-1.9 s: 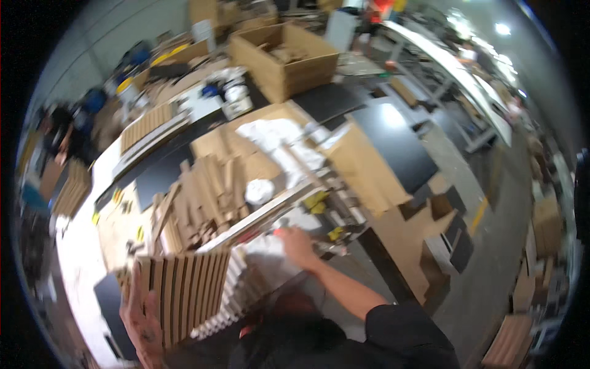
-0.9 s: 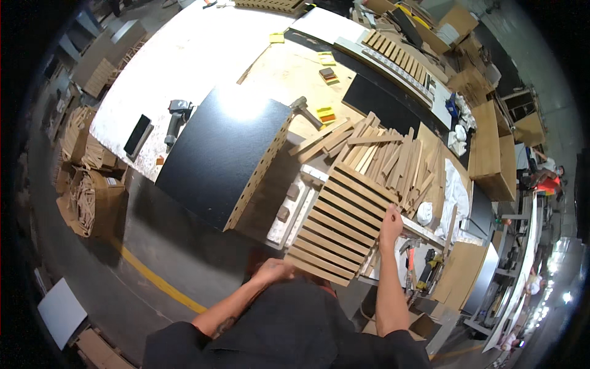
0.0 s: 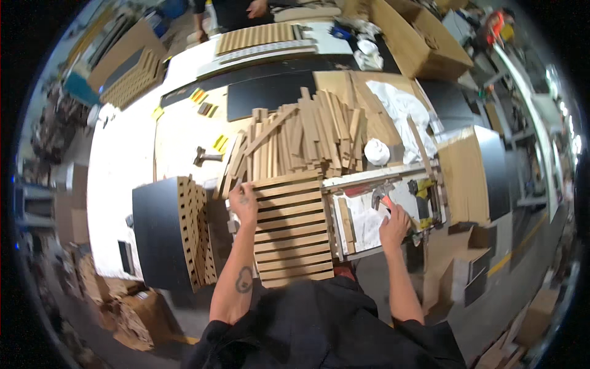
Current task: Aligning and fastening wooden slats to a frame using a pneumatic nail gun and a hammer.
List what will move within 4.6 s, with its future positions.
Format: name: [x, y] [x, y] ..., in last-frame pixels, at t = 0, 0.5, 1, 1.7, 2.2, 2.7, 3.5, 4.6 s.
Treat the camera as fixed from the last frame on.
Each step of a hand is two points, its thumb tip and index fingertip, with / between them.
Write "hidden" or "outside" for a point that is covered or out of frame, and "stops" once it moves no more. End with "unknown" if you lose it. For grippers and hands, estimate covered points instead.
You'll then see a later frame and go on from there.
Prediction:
slatted wooden panel with black backing: [290, 228] [274, 229] [278, 227] [281, 225] [293, 222] [302, 218] [313, 216] [308, 216]
claw hammer with orange and black handle: [394, 212] [375, 213] [329, 201] [332, 200] [344, 209] [252, 167] [233, 185] [326, 169]
left hand: [250, 183]/[244, 183] [239, 188]/[234, 188] [239, 187]/[234, 188] [241, 188]/[236, 189] [256, 197]/[245, 198] [326, 178]/[308, 165] [334, 173]/[321, 161] [332, 178]/[315, 163]
right hand: [386, 216]/[392, 204] [371, 212]/[369, 213] [327, 190]/[327, 196] [330, 190]/[327, 197] [339, 199]/[339, 207] [249, 172]/[253, 165] [232, 191]/[233, 186] [321, 167]/[323, 158]

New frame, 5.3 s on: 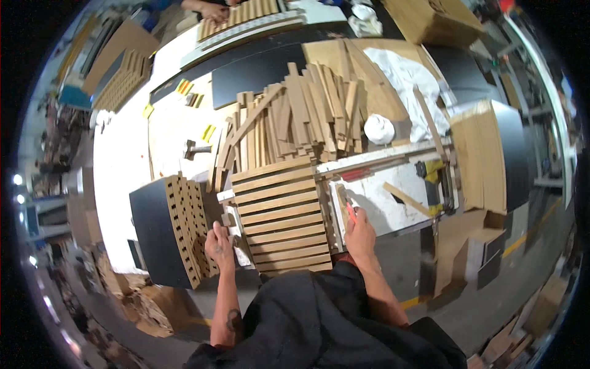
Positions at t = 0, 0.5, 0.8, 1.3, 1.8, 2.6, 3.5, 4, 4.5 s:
slatted wooden panel with black backing: [283, 217] [278, 216] [282, 215] [300, 205] [304, 202] [315, 201] [313, 201] [310, 204] [302, 208]
claw hammer with orange and black handle: [357, 224] [350, 228] [356, 225] [373, 206] [371, 209] [370, 206] [372, 208] [377, 204] [364, 200]
left hand: [218, 223]/[225, 232] [236, 213]/[229, 207] [247, 217]/[238, 210] [260, 229]/[252, 224] [266, 243]/[249, 231] [252, 269]/[256, 269] [279, 286]/[263, 263] [282, 294]/[269, 272] [281, 283]/[274, 274]
right hand: [351, 218]/[357, 210] [345, 221]/[348, 210] [348, 217]/[351, 208] [367, 201]/[371, 195] [362, 200]/[365, 200] [362, 200]/[364, 201] [361, 204]/[363, 201] [365, 202]/[368, 200] [342, 185]/[348, 188]

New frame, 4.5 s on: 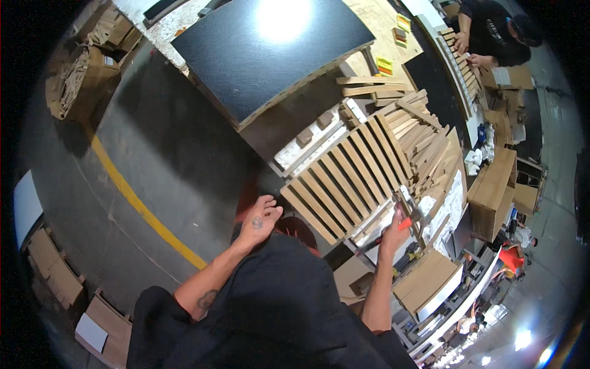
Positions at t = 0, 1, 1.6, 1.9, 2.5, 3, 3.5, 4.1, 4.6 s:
claw hammer with orange and black handle: [395, 232] [335, 260] [334, 271] [366, 284] [408, 197] [408, 139] [403, 138] [406, 140] [421, 181]
left hand: [286, 213]/[275, 195] [392, 142]/[388, 137] [376, 137]/[375, 135] [375, 132]/[373, 129] [366, 121]/[367, 114] [367, 121]/[365, 112] [366, 122]/[361, 115] [364, 123]/[361, 114] [379, 133]/[374, 130]
right hand: [399, 210]/[394, 213] [357, 246]/[351, 241] [356, 260]/[350, 255] [385, 273]/[380, 268] [408, 184]/[407, 179] [400, 119]/[400, 122] [392, 119]/[392, 120] [395, 123]/[394, 123] [420, 167]/[421, 162]

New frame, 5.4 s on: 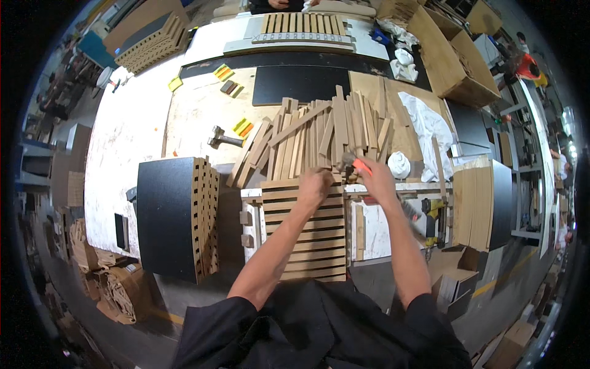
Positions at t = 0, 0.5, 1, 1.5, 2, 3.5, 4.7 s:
slatted wooden panel with black backing: [305, 229] [307, 230] [300, 230] [301, 230] [303, 232] [305, 230] [266, 269]
claw hammer with orange and black handle: [375, 180] [369, 167] [386, 224] [380, 226] [370, 231] [390, 211] [390, 211]
left hand: [327, 182]/[329, 178] [324, 186]/[324, 181] [261, 236]/[257, 230] [255, 237]/[260, 235] [247, 253]/[257, 260] [310, 280]/[322, 282] [289, 351]/[265, 340]
right hand: [361, 169]/[359, 159] [354, 162]/[354, 158] [383, 210]/[386, 210] [376, 209]/[376, 211] [368, 213]/[368, 212] [359, 193]/[360, 182] [320, 234]/[319, 236]

